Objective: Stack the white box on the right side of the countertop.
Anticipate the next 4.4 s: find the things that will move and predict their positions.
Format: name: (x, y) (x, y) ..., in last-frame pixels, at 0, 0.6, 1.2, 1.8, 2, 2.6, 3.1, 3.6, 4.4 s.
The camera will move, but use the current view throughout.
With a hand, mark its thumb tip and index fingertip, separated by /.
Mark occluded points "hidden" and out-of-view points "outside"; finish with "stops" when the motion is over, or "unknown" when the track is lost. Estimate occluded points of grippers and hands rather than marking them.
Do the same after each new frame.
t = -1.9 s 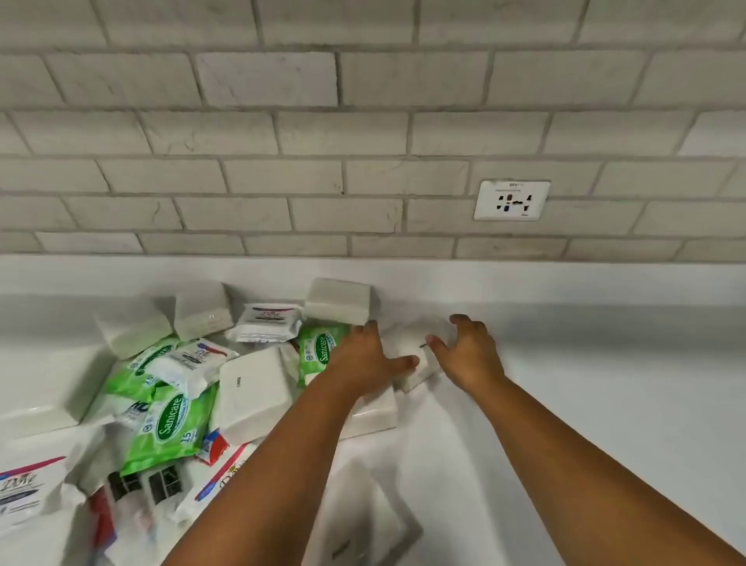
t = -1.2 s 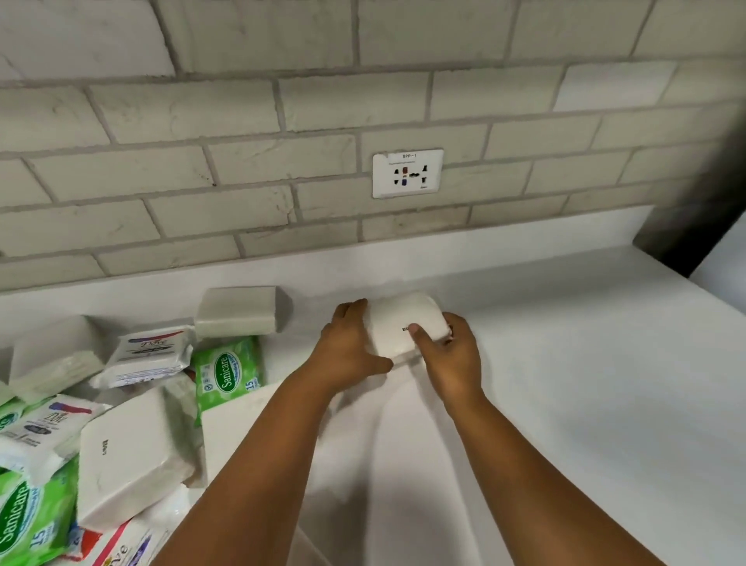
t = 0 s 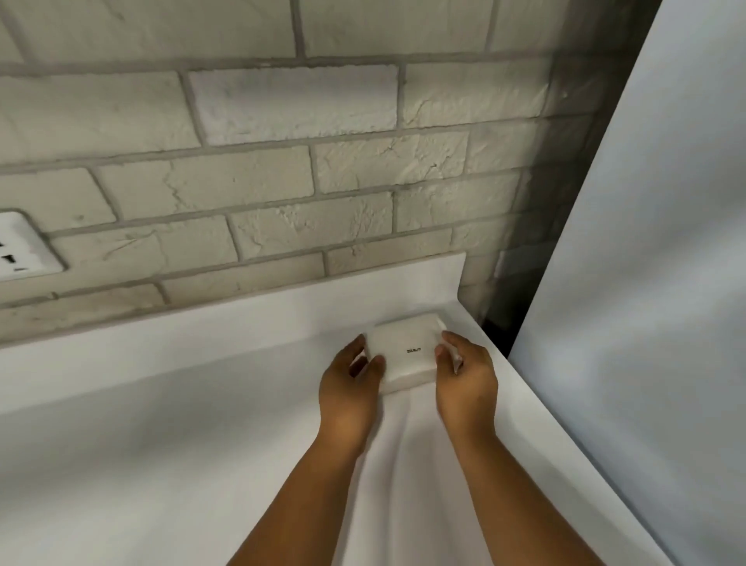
white wrapped tissue pack: (408, 351) (416, 317) (418, 311) stops
white wrapped tissue pack: outside outside outside outside outside outside (46, 549) (296, 420) (325, 339)
left hand: (379, 358)/(364, 333) (390, 318)/(375, 303) (186, 402)/(184, 385) outside outside outside outside (245, 444)/(235, 430) (291, 350)/(286, 348)
right hand: (439, 348)/(442, 335) (446, 309)/(447, 298) (290, 389)/(299, 375) outside outside outside outside/(61, 544) (324, 432)/(337, 402) (354, 338)/(362, 324)

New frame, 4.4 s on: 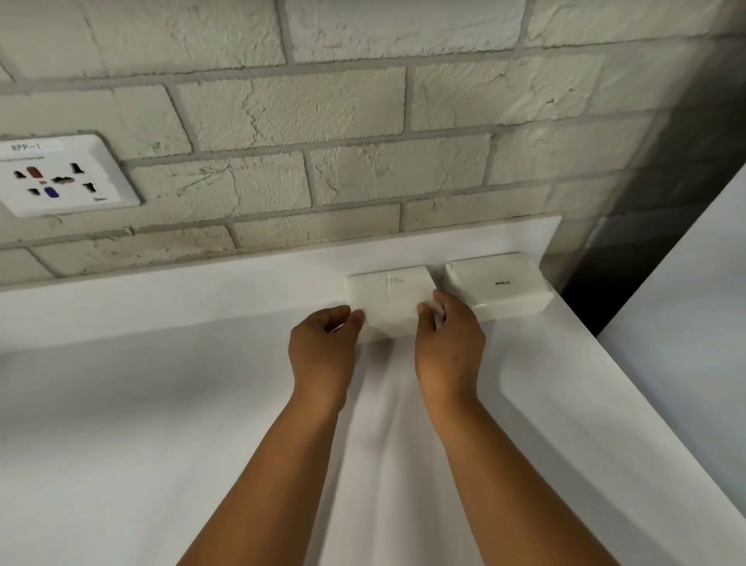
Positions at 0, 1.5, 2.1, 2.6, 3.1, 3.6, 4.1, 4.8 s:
white wrapped tissue pack: hidden hidden hidden outside outside (516, 332) (510, 259) (492, 270)
left hand: (359, 310)/(351, 308) outside outside outside outside/(144, 547) (451, 332)/(446, 315) (470, 262)/(464, 257) (400, 213)/(377, 207)
right hand: (427, 304)/(435, 288) outside outside outside outside/(303, 539) (563, 326)/(565, 317) (555, 251)/(544, 250) (492, 198)/(505, 177)

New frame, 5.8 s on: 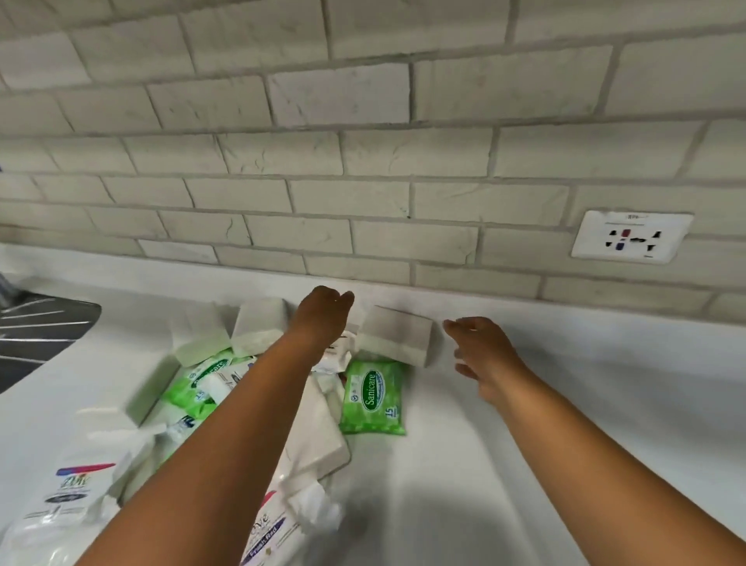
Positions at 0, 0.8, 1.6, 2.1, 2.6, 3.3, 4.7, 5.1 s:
white wrapped tissue pack: (395, 334) (436, 325) outside outside outside outside stops
left hand: (343, 298)/(339, 308) (406, 321)/(400, 314) outside outside outside outside (256, 298)/(252, 291) (256, 294)/(255, 304)
right hand: (445, 319)/(450, 326) (464, 343)/(469, 333) outside outside outside outside (261, 331)/(288, 313) (270, 326)/(286, 318)

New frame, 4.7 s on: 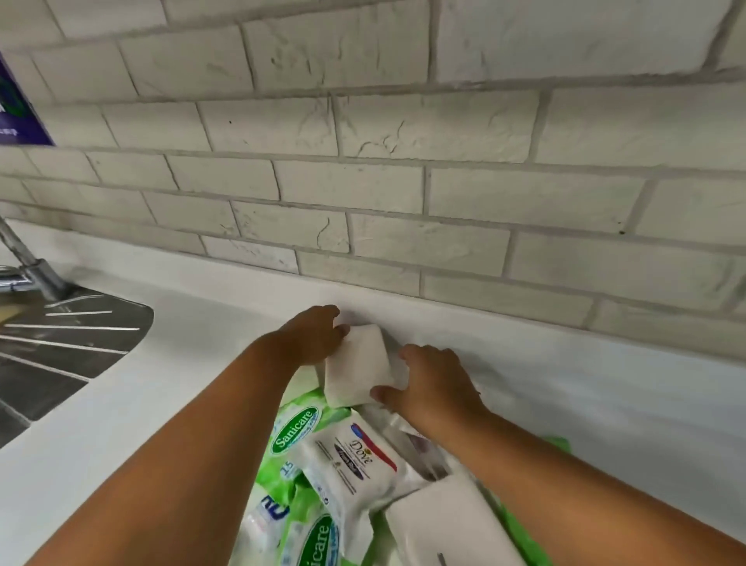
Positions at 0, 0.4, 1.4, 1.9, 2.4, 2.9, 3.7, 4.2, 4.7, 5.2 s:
white wrapped tissue pack: (357, 364) (361, 359) outside hidden hidden outside outside stops
white wrapped tissue pack: (452, 525) (452, 525) (452, 525) (452, 525) (452, 525) (452, 525) (452, 525) (452, 525) (469, 563) outside
left hand: (346, 324)/(336, 311) (346, 318)/(340, 329) outside unknown
right hand: (371, 382)/(399, 353) (376, 371)/(392, 357) outside unknown

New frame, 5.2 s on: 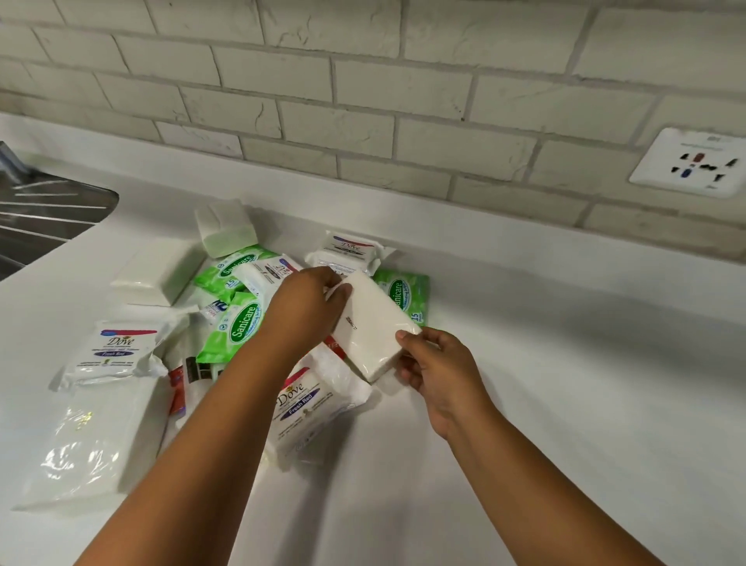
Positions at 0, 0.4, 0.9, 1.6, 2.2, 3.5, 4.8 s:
white wrapped tissue pack: (371, 324) (553, 359) outside outside outside stops
left hand: (346, 281)/(340, 281) (503, 333)/(507, 336) outside outside outside (301, 259)/(291, 256) (206, 191)/(210, 197)
right hand: (396, 335)/(405, 332) (603, 357)/(604, 355) outside outside outside (394, 299)/(396, 279) (234, 209)/(251, 224)

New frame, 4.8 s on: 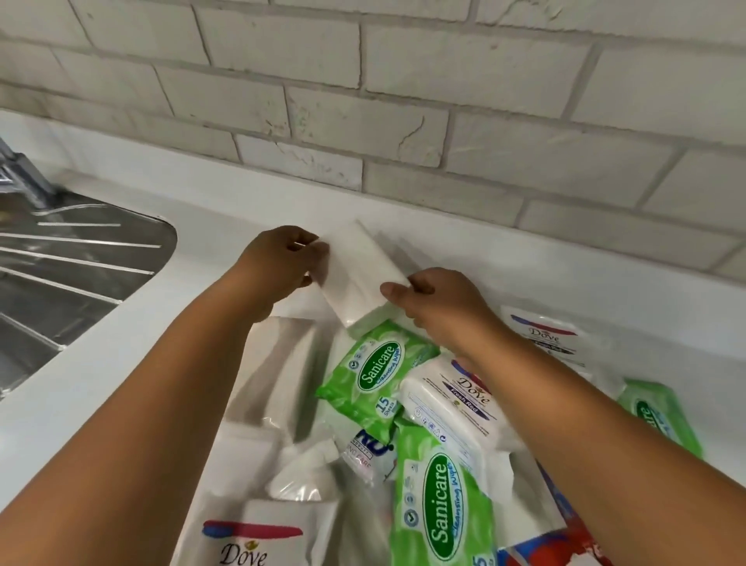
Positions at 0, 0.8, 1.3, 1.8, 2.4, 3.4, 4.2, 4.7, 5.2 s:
white wrapped tissue pack: (356, 278) outside hidden outside outside hidden hidden hidden hidden
left hand: (322, 245)/(323, 250) outside outside outside outside outside outside outside outside
right hand: (382, 282)/(397, 300) outside unknown

